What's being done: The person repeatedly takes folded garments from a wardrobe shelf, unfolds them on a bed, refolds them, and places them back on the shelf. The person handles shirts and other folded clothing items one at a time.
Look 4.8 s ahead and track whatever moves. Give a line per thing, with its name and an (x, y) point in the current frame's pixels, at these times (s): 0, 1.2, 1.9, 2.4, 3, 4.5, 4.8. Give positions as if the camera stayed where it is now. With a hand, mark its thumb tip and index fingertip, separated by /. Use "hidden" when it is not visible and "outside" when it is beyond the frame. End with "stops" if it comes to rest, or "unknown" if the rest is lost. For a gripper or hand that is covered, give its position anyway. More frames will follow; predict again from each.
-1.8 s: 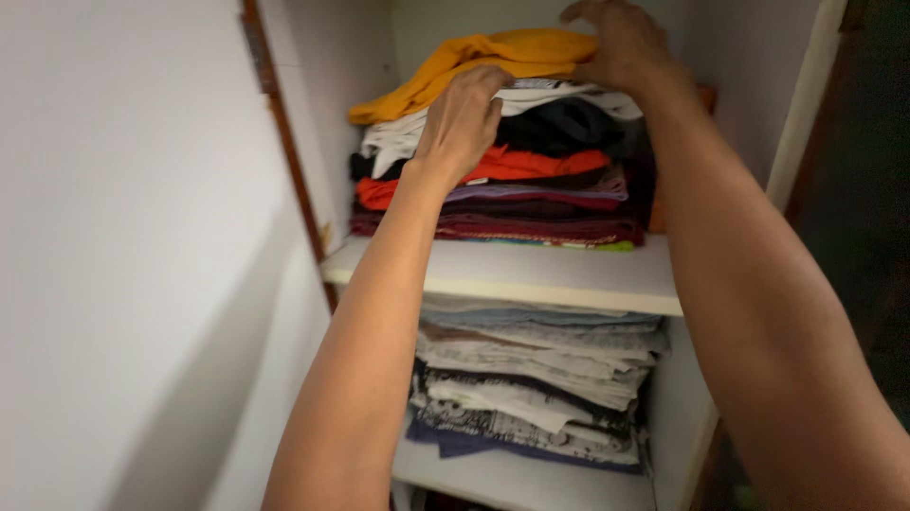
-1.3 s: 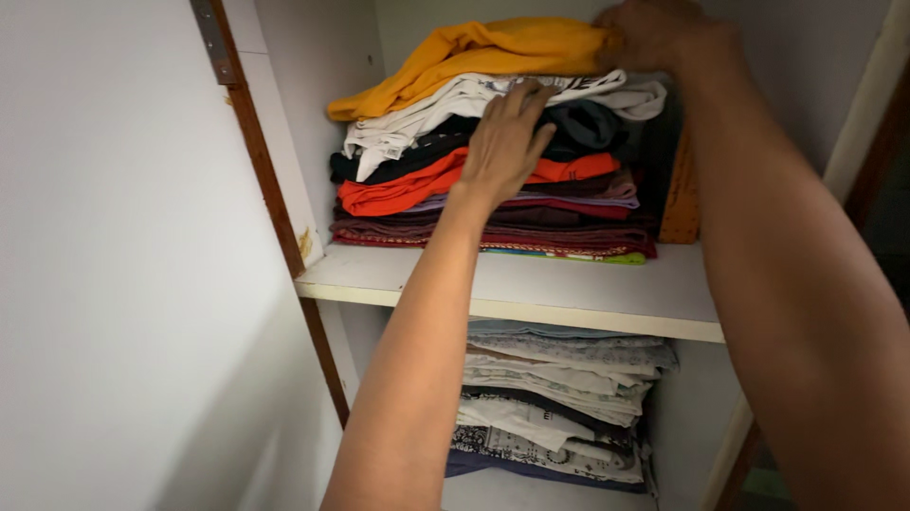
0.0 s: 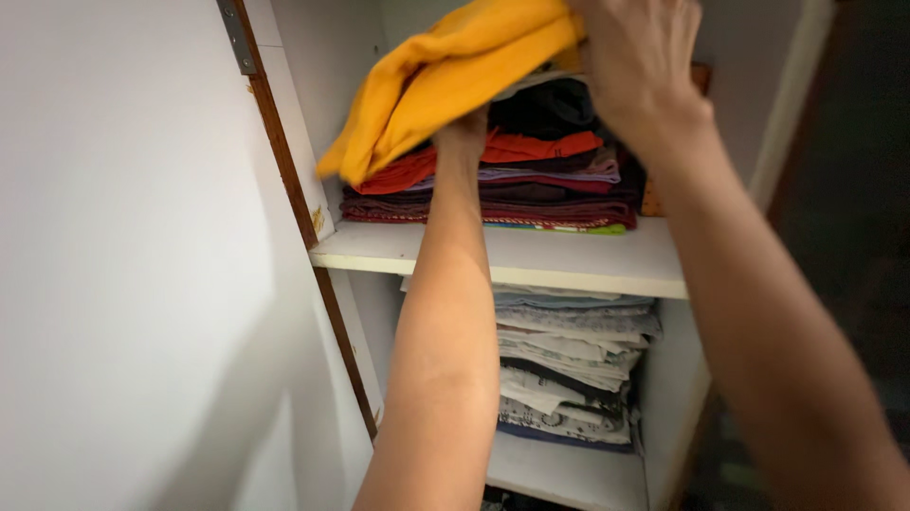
orange polo shirt: (455, 71) outside hidden hidden outside hidden hidden
right hand: (604, 32)/(576, 10) outside unknown

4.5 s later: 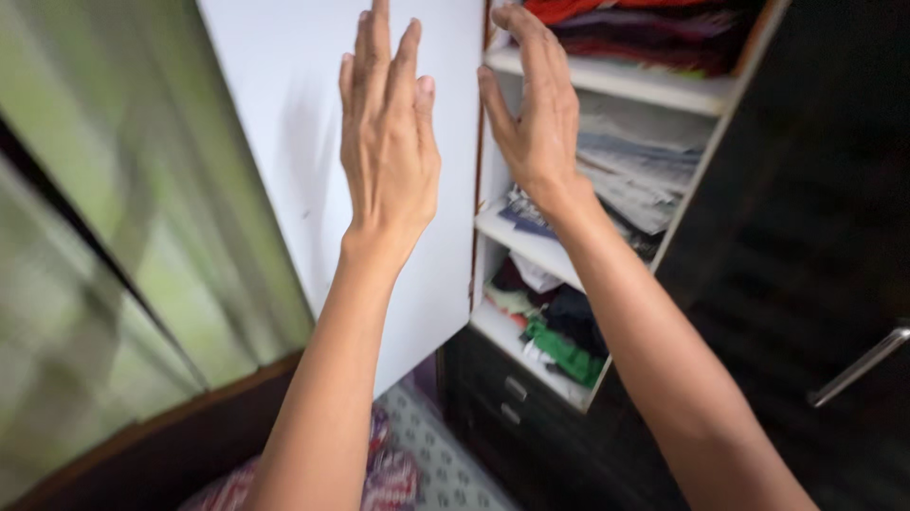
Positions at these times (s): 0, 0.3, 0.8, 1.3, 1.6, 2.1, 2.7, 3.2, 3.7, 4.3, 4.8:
white T-shirt with city print: hidden outside outside outside outside outside (338, 269) outside outside outside outside
left hand: (421, 82)/(413, 25) outside outside outside outside outside (245, 249)/(279, 221) outside outside outside outside
right hand: (484, 75)/(503, 14) (607, 37)/outside outside outside outside outside (451, 228)/(440, 222) (266, 448)/(254, 424) outside outside outside

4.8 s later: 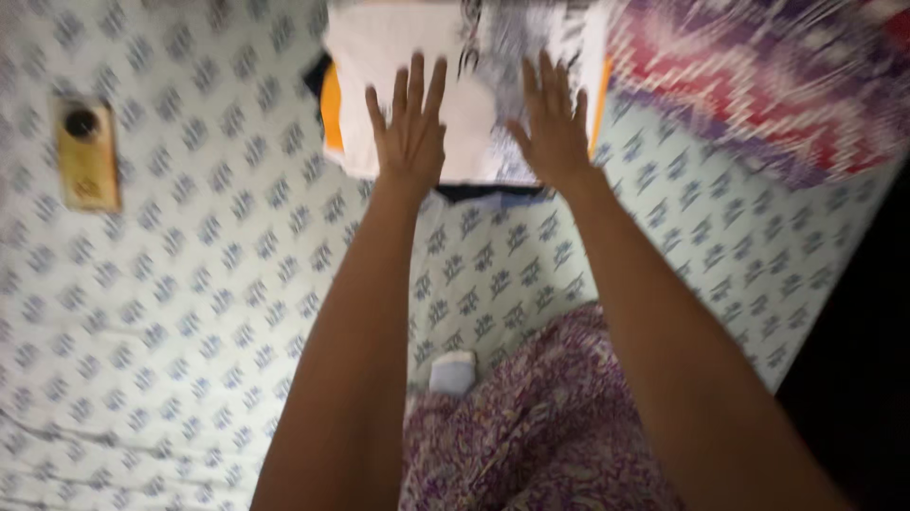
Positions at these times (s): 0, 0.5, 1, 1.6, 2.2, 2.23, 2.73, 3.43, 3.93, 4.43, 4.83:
white T-shirt with city print: (466, 92) (444, 108) stops

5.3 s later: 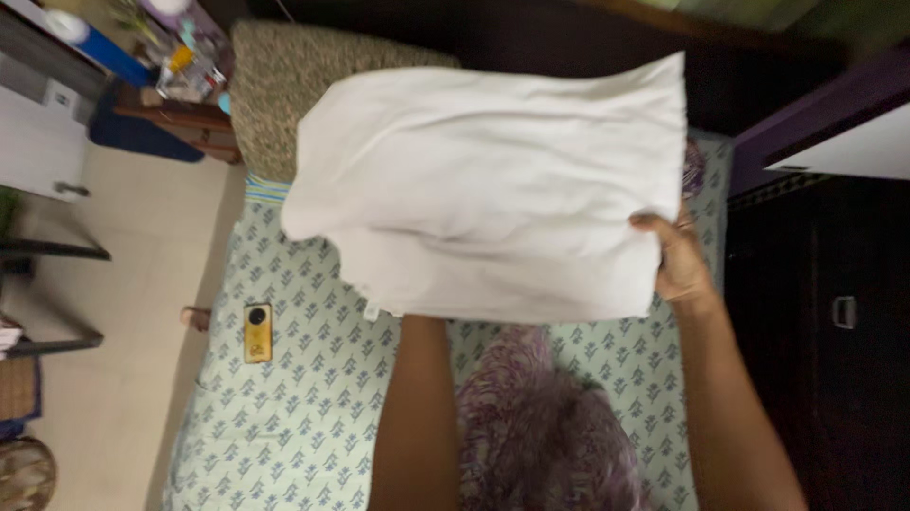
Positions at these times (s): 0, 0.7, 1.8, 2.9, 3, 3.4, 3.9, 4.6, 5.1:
plain white T-shirt: (491, 192) (433, 270) (440, 263) hidden hidden hidden hidden hidden hidden
left hand: (405, 216)/(428, 195) (372, 296)/(382, 283) (450, 261)/(439, 238) unknown
right hand: (634, 227)/(635, 189) (506, 267)/(510, 240) (457, 259)/(463, 232) unknown

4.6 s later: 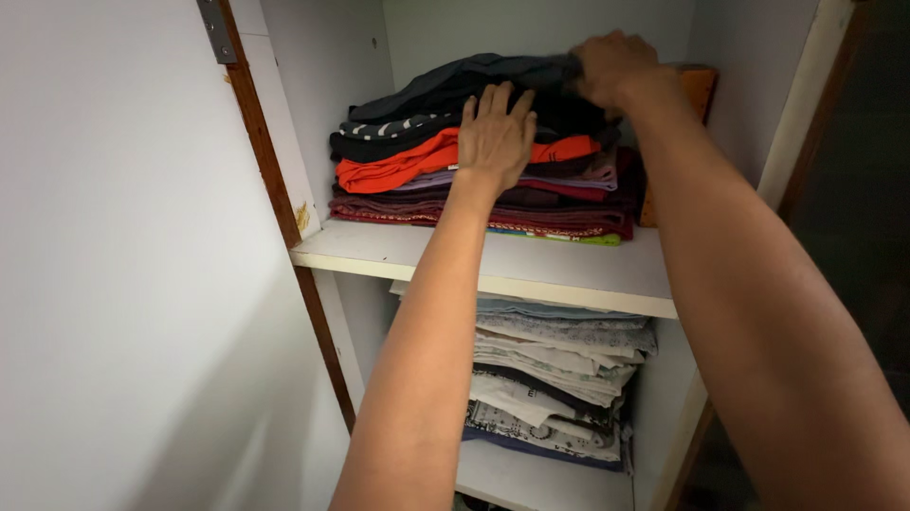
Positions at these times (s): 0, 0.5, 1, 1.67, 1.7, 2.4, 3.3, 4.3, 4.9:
grey T-shirt with green lettering: (483, 74) (479, 29) (487, 112) hidden hidden hidden hidden hidden hidden
left hand: (531, 115)/(528, 86) (491, 78)/(489, 67) (341, 120)/(379, 82) unknown
right hand: (577, 83)/(579, 58) outside (650, 71)/(625, 49) outside outside unknown

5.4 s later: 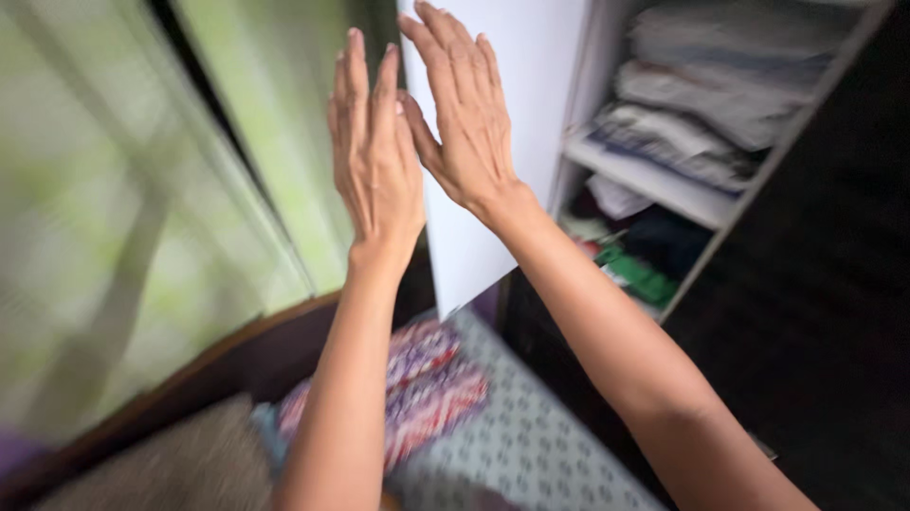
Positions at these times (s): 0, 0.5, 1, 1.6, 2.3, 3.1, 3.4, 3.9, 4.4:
left hand: (397, 105)/(387, 51) outside outside outside outside outside outside outside outside
right hand: (403, 100)/(412, 23) outside outside outside outside outside outside outside unknown

